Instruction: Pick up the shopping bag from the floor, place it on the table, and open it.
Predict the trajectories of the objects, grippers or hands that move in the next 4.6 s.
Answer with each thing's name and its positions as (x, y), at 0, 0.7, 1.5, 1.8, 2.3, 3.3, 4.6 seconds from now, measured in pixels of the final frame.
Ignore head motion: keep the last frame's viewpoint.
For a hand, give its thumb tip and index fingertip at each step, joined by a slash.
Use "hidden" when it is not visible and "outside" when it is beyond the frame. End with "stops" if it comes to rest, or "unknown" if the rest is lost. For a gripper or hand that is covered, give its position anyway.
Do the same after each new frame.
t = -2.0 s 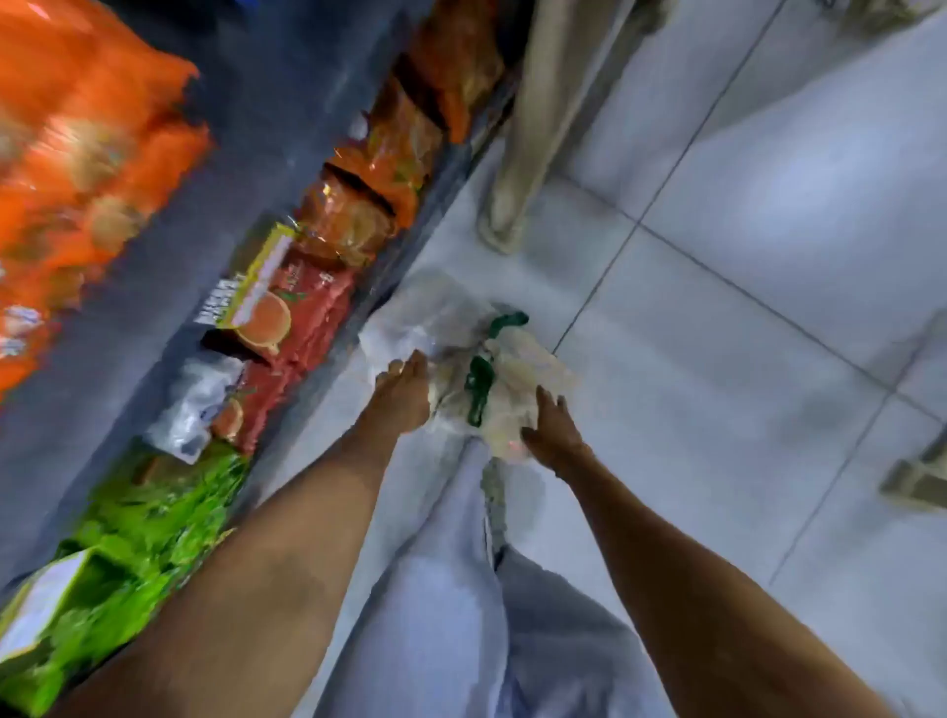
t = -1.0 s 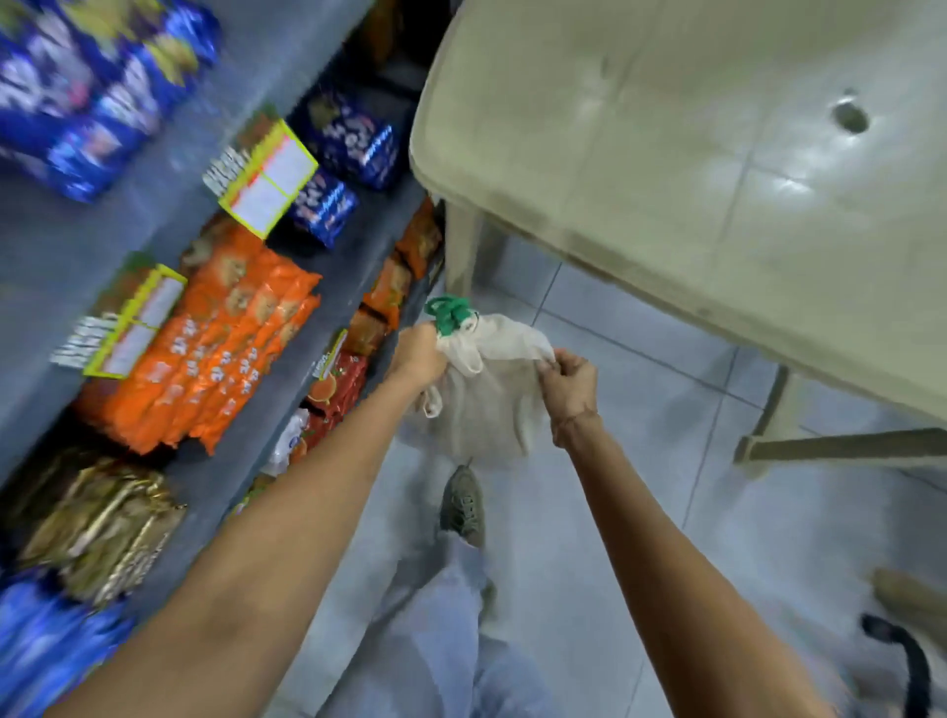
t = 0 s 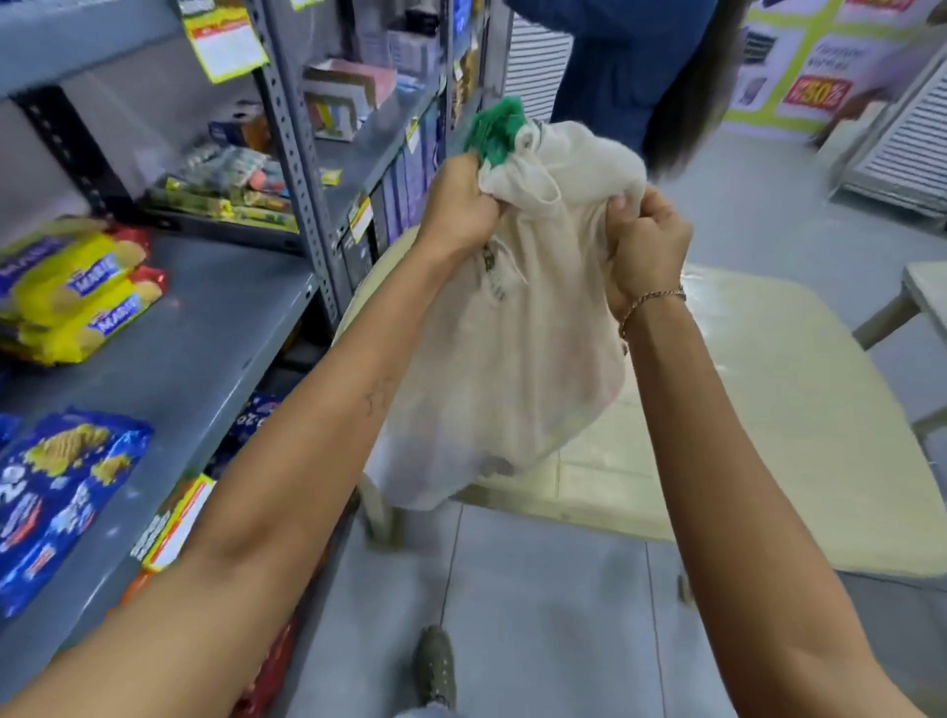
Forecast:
white cloth bag with green handles: (511, 318) (534, 328) (513, 364) (510, 361) (505, 360) (525, 367) (518, 374)
left hand: (519, 194)/(514, 179) (532, 280)/(535, 266) (472, 331)/(455, 321) (490, 319)/(472, 302) (473, 321)/(470, 311) (511, 322)/(522, 313) (543, 336)/(541, 315)
right hand: (608, 205)/(601, 194) (615, 256)/(610, 243) (562, 347)/(568, 346) (555, 338)/(578, 334) (538, 295)/(541, 293) (543, 310)/(539, 305) (566, 301)/(561, 305)

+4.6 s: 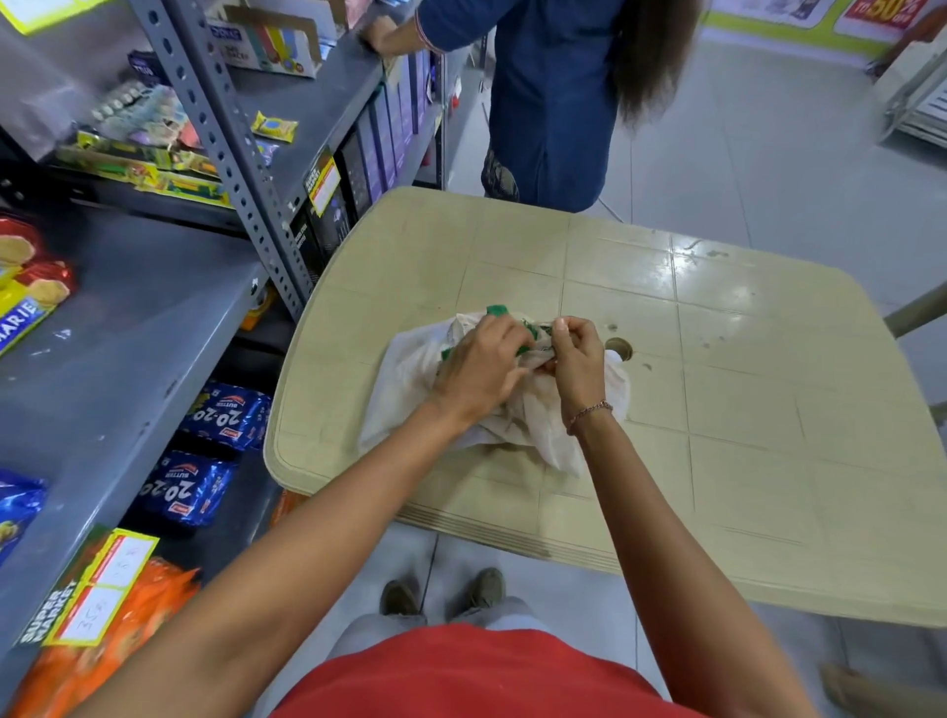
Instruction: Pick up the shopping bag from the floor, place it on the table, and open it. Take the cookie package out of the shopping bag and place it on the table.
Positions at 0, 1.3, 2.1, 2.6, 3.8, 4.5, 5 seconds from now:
white cloth bag with green handles: (496, 412) (494, 389) (492, 401) (512, 399) (505, 386) (502, 380) (478, 385)
yellow Marie biscuit pack: hidden hidden hidden hidden (535, 356) (537, 337) (494, 358)
left hand: (527, 369)/(526, 343) (442, 325)/(433, 318) (506, 347)/(510, 350) (478, 383)/(472, 335) (523, 341)/(509, 321) (533, 337)/(496, 320) (493, 311)/(471, 328)
right hand: (559, 323)/(554, 327) (525, 322)/(536, 324) (507, 394)/(502, 378) (530, 413)/(565, 455) (569, 332)/(563, 328) (563, 330)/(567, 346) (514, 375)/(520, 357)

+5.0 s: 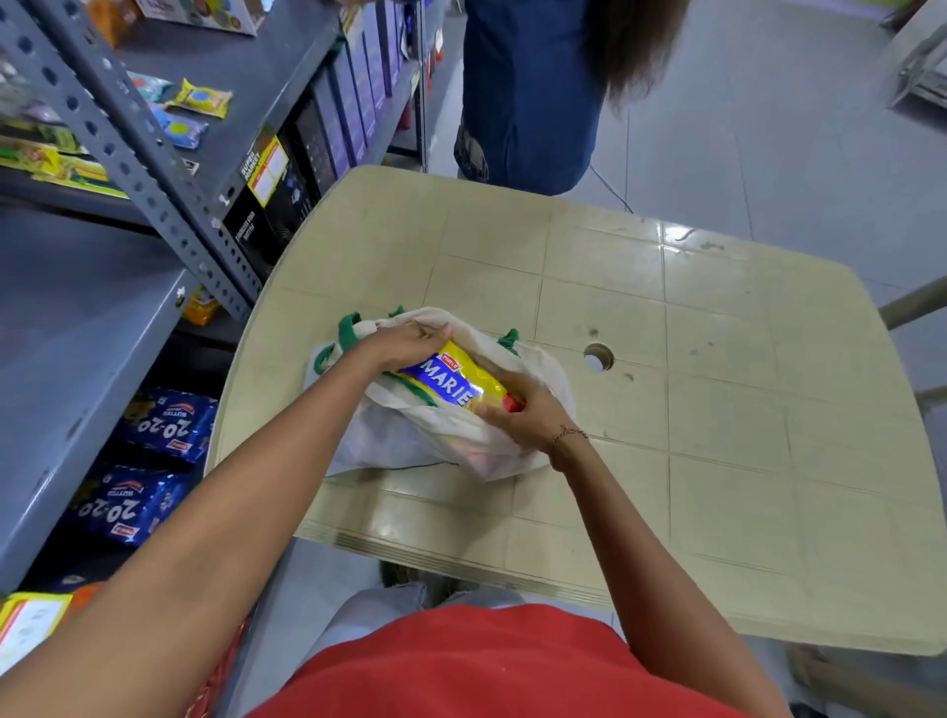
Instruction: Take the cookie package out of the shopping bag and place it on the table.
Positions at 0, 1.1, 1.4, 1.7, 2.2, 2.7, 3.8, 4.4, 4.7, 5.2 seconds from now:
white cloth bag with green handles: (436, 412) (433, 418) (433, 418) (433, 418) (437, 403) (440, 417) (409, 407) stops
yellow Marie biscuit pack: (456, 380) (523, 342) (653, 437) (676, 513) stops
yellow Marie biscuit pack: hidden (472, 391) (472, 391) (472, 391) (480, 414) (488, 435) (506, 414) (666, 395) (665, 411) (665, 414)
left hand: (454, 328)/(434, 340) (477, 311)/(461, 331) (621, 428)/(585, 390) (646, 508)/(610, 492) (501, 380)/(486, 373) (455, 423)/(436, 449) (457, 363)/(475, 383) (639, 383)/(614, 371) (638, 398)/(607, 384) (543, 357)/(537, 369)
right hand: (476, 404)/(485, 379) (588, 347)/(598, 336) (710, 446)/(713, 438) (717, 514)/(716, 511) (618, 403)/(600, 386) (524, 419)/(537, 409) (559, 389)/(538, 404) (710, 390)/(702, 398) (705, 407)/(699, 416) (665, 355)/(639, 363)

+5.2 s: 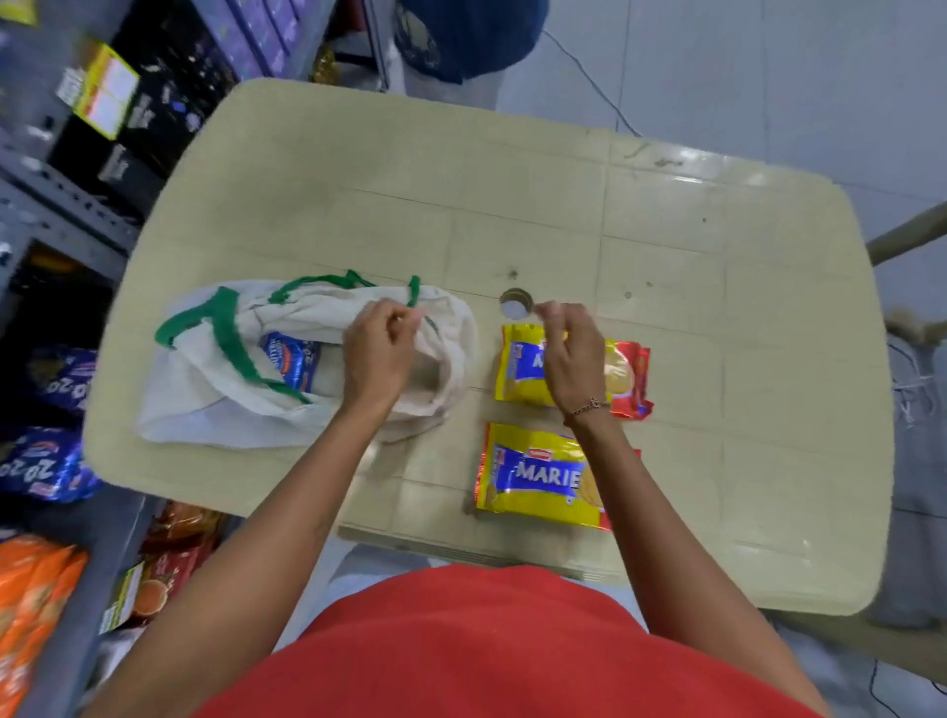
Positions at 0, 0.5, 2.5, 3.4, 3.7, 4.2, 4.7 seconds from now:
white cloth bag with green handles: (303, 363) (308, 372) (278, 382) (272, 397) stops
blue 20-20 cookie pack: (291, 360) (291, 360) (256, 380) (325, 409) (523, 423) (737, 496) (718, 485)
left hand: (416, 313)/(413, 326) (255, 404)/(249, 400) (233, 403)/(247, 394) (242, 411)/(269, 425) (471, 431)/(476, 408) (714, 520)/(706, 489) (630, 407)/(629, 410)
right hand: (554, 308)/(533, 316) (322, 352)/(315, 328) (266, 319)/(283, 324) (366, 356)/(378, 388) (585, 419)/(578, 437) (799, 513)/(813, 518) (762, 428)/(764, 415)

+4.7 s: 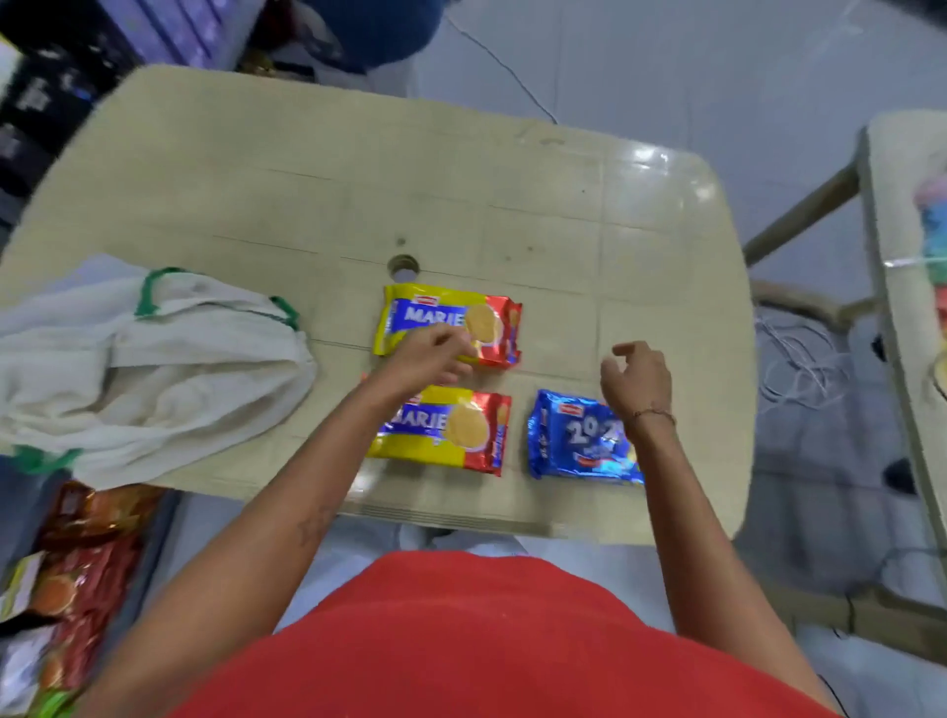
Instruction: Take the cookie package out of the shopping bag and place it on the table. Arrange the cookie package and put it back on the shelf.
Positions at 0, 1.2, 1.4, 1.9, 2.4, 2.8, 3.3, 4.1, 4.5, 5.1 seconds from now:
white cloth bag with green handles: (155, 370) (146, 367) (150, 373) (151, 370) (141, 381) (128, 364) stops
yellow Marie biscuit pack: (441, 425) (441, 425) (441, 425) (441, 425) (441, 425) (441, 425) (441, 425) (441, 425) (435, 420) (453, 292)
blue 20-20 cookie pack: hidden (49, 335) (66, 336) (69, 324) (63, 333) outside (252, 249) (613, 341) stops
left hand: (469, 339)/(475, 345) (21, 352)/outside (1, 357)/outside (3, 328)/(14, 334) (4, 336)/outside outside (194, 213)/(201, 227) (590, 339)/(572, 310) (410, 373)/(350, 358) (423, 287)/(410, 289)
right hand: (607, 362)/(614, 354) (69, 295)/(77, 266) (74, 285)/(101, 279) (98, 255)/(114, 253) (116, 276)/(142, 279) (73, 229)/(76, 279) (323, 241)/(307, 259) (660, 338)/(666, 350) (482, 421)/(503, 442) (498, 298)/(502, 317)

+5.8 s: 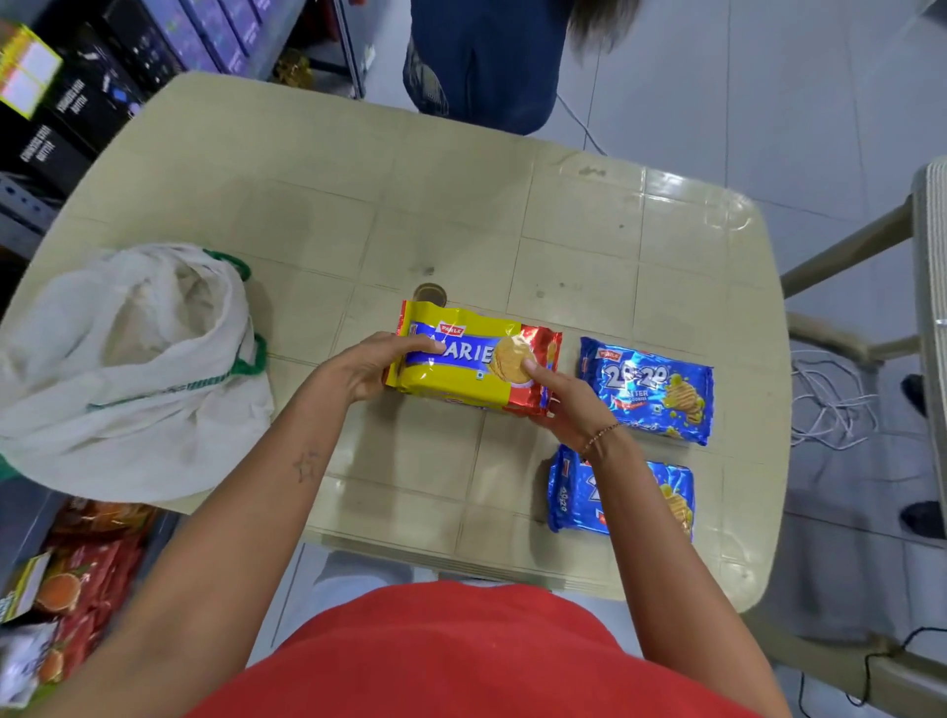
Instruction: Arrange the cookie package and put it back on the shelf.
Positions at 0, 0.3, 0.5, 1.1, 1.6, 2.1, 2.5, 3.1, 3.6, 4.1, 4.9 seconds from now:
yellow Marie biscuit pack: (473, 357) (369, 355) (128, 365) outside outside outside outside hidden hidden hidden hidden
yellow Marie biscuit pack: (471, 400) (389, 399) (202, 405) outside outside outside outside hidden hidden hidden hidden
blue 20-20 cookie pack: (621, 496) (621, 496) (621, 496) (621, 496) (621, 496) (621, 496) (621, 496) (621, 496) (618, 494) (667, 390) (609, 388)
blue 20-20 cookie pack: (645, 389) (645, 389) (645, 389) (645, 389) (645, 389) (645, 389) (645, 389) (645, 389) (645, 389) (630, 405) (604, 431)
left hand: (450, 353)/(448, 345) (335, 361)/(348, 352) (80, 366)/(135, 369) outside outside outside outside (357, 436)/(371, 441) (607, 479)/(567, 467) (641, 367)/(613, 356) (585, 393)/(569, 394)
right hand: (521, 370)/(514, 375) (425, 344)/(432, 353) (215, 333)/(262, 343) outside outside outside outside (501, 456)/(492, 467) (673, 503)/(687, 507) (723, 400)/(726, 400) (663, 384)/(651, 401)

